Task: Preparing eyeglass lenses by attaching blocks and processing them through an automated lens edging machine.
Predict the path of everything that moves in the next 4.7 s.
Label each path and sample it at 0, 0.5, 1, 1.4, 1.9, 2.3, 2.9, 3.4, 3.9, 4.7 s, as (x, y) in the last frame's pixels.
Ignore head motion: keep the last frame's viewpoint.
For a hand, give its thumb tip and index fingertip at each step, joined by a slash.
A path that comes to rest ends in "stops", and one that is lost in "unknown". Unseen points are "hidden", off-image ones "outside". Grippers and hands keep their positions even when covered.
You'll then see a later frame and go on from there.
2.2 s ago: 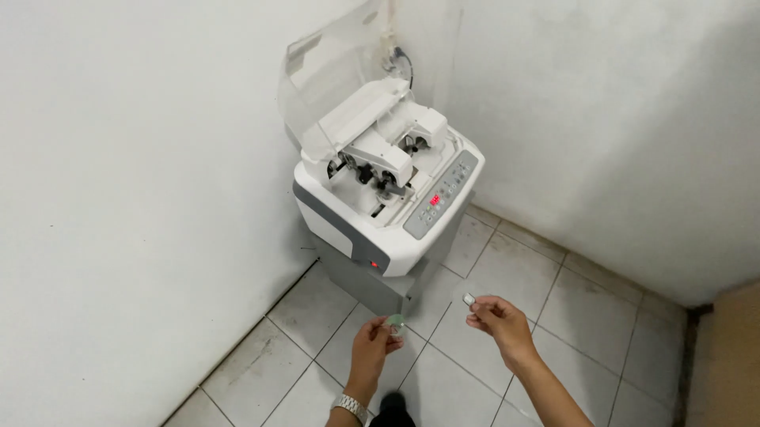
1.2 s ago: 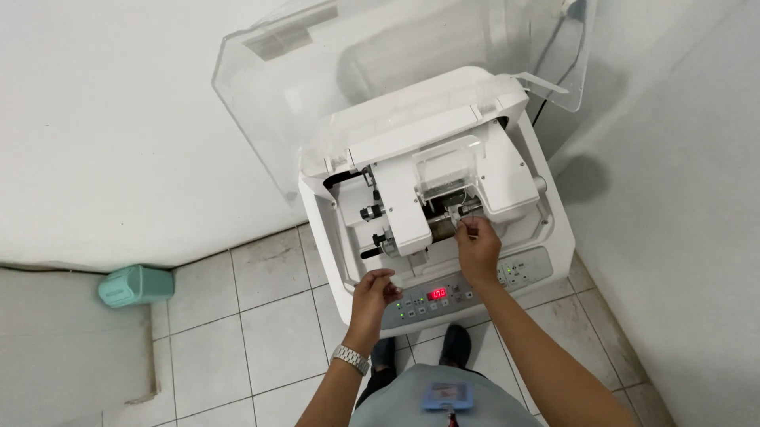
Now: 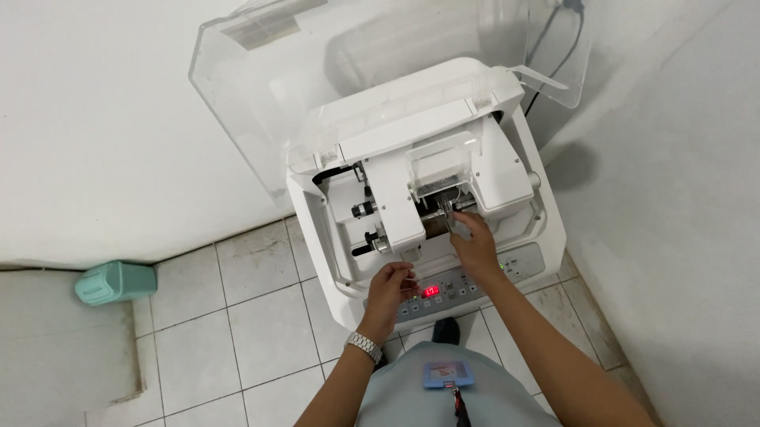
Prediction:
template lens with green sticker: (411, 274) (409, 273) (423, 271) (422, 265) (408, 259) (385, 255) hidden hidden hidden hidden
left hand: (406, 270)/(414, 268) (398, 271)/(400, 267) (427, 272)/(425, 265) (428, 257)/(426, 251) (379, 233)/(368, 230) (378, 225)/(373, 249) (362, 232)/(367, 248) (363, 234)/(370, 238) (361, 231)/(367, 242) (371, 233)/(374, 231)
right hand: (453, 234)/(452, 215) (525, 294)/(513, 280) (507, 295)/(506, 304) (430, 266)/(427, 253) (415, 259)/(409, 255) (394, 259)/(388, 255) (384, 249)/(383, 261) (382, 247)/(384, 259) (382, 246)/(385, 255) (381, 240)/(381, 250)

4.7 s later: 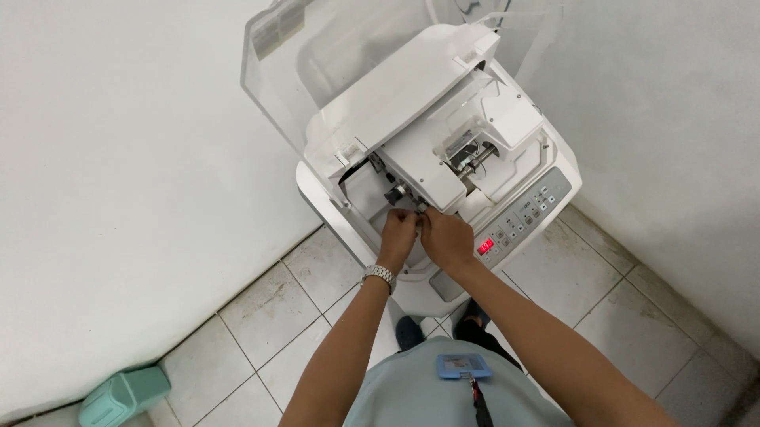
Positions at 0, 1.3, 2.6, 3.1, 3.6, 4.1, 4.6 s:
left hand: (414, 211)/(409, 213) (400, 210)/(410, 217) (409, 225)/(416, 229) (420, 235)/(431, 238) (425, 239)/(435, 250) (413, 216)/(425, 226) (438, 233)/(426, 222)
right hand: (425, 215)/(427, 225) (424, 218)/(431, 226) (429, 230)/(428, 236) (432, 221)/(433, 225) (434, 247)/(434, 239) (421, 263)/(428, 262) (444, 223)/(445, 244)

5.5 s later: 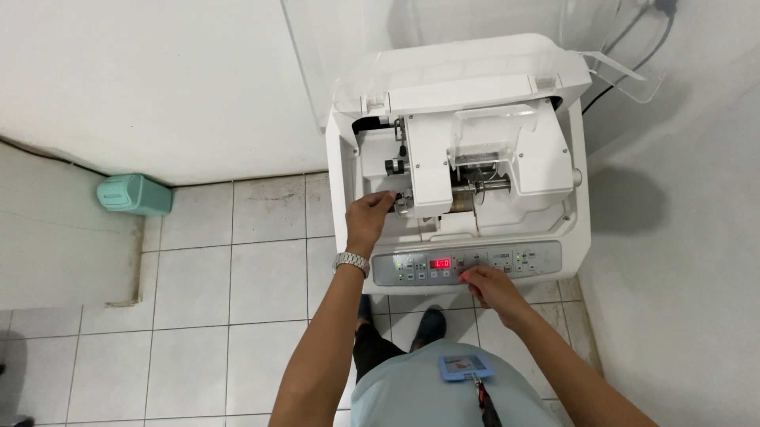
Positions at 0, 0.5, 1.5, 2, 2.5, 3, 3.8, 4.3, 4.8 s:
left hand: (394, 193)/(388, 192) (392, 194)/(388, 188) (356, 176)/(369, 192) (379, 184)/(390, 194) (387, 183)/(390, 192) (376, 181)/(392, 193) (394, 185)/(394, 213) (394, 185)/(399, 209) (382, 132)/(372, 167)
right hand: (468, 273)/(460, 282) (466, 278)/(460, 285) (470, 281)/(461, 287) (476, 283)/(467, 290) (484, 284)/(475, 290) (484, 288)/(475, 295) (499, 276)/(495, 295) (500, 274)/(497, 295) (504, 272)/(499, 288)

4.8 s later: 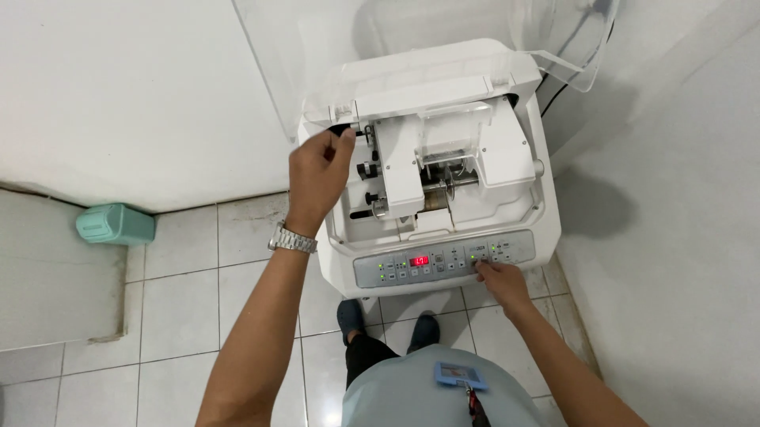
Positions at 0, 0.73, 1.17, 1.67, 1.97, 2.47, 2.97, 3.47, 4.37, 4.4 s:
large transparent machine lid: (392, 26) hidden hidden (461, 163) (445, 158) hidden hidden hidden hidden hidden
small clear chamber cover: (451, 128) (457, 132) (453, 182) (453, 182) (453, 182) hidden hidden hidden hidden hidden
right hand: (482, 263)/(479, 278) (488, 162)/(496, 118) (487, 228)/(486, 202) (476, 327)/(457, 324) unknown

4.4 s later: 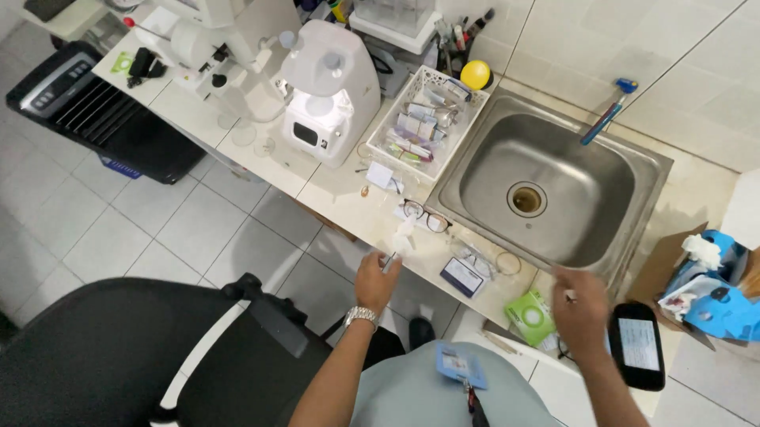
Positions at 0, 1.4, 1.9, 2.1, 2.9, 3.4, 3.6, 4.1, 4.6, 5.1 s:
round dark eyeglass frame: (425, 216) (346, 174) (312, 174) (306, 189) (330, 167) (295, 203) (303, 192) (318, 180) (308, 153) (325, 159)
metal deblocking pliers: hidden hidden hidden (464, 55) (510, 52) (498, 76) (506, 62) (505, 63) (401, 213) (411, 218)
tall yellow can: (475, 76) (475, 76) (475, 76) (475, 76) (475, 76) (479, 57) (487, 46) stops
small lens block with adhesive pad: hidden (343, 192) (312, 189) (308, 203) (332, 183) (299, 219) (307, 209) (321, 197) (315, 172) (339, 178)
left hand: (401, 262)/(387, 259) (353, 174)/(349, 178) (310, 171)/(318, 173) (303, 189)/(312, 187) (328, 169)/(340, 165) (292, 205)/(302, 201) (300, 195)/(310, 192) (316, 182)/(326, 180) (310, 155)/(323, 153) (330, 176)/(338, 156)
right hand: (563, 286)/(556, 275) (442, 223)/(452, 212) (453, 56)/(454, 57) (452, 61)/(461, 72) (521, 33)/(529, 36) (483, 57)/(501, 57) (499, 32)/(509, 40) (497, 34)/(509, 42) (417, 200)/(406, 194) (404, 231)/(409, 194)

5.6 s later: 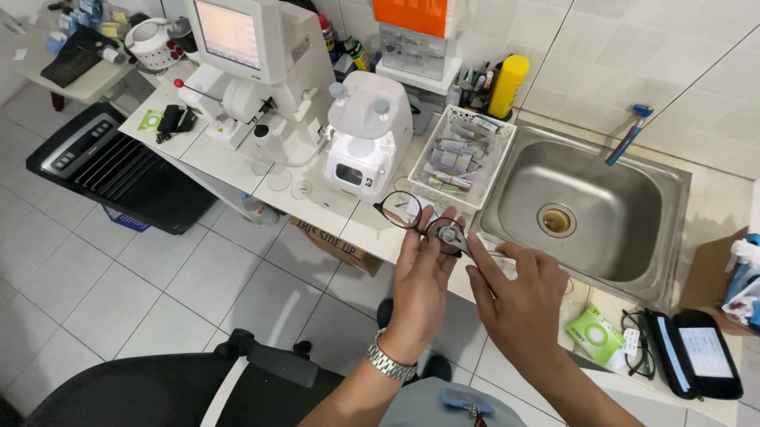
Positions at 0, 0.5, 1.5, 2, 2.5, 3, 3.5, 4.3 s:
round dark eyeglass frame: (424, 222) (439, 226) (403, 227) (407, 230) (407, 230) (407, 230) (407, 230) hidden
metal deblocking pliers: (477, 250) (490, 256) (521, 298) (479, 282) (505, 111) (495, 91) hidden hidden
small lens block with adhesive pad: (448, 235) (462, 239) (519, 273) (464, 259) (383, 192) (380, 194) (371, 179) (382, 208)
left hand: (432, 239)/(431, 210) (459, 252)/(450, 216) (413, 254)/(416, 244) (464, 252)/(468, 250) (377, 192)/(386, 195) (376, 190)/(381, 194) (373, 181)/(367, 178) (378, 208)/(382, 201)
right hand: (471, 266)/(470, 240) (491, 266)/(481, 245) (533, 301)/(515, 292) (471, 288)/(473, 267) (494, 112)/(501, 125) (484, 94)/(495, 86) (392, 184)/(385, 190) (385, 218)/(386, 216)

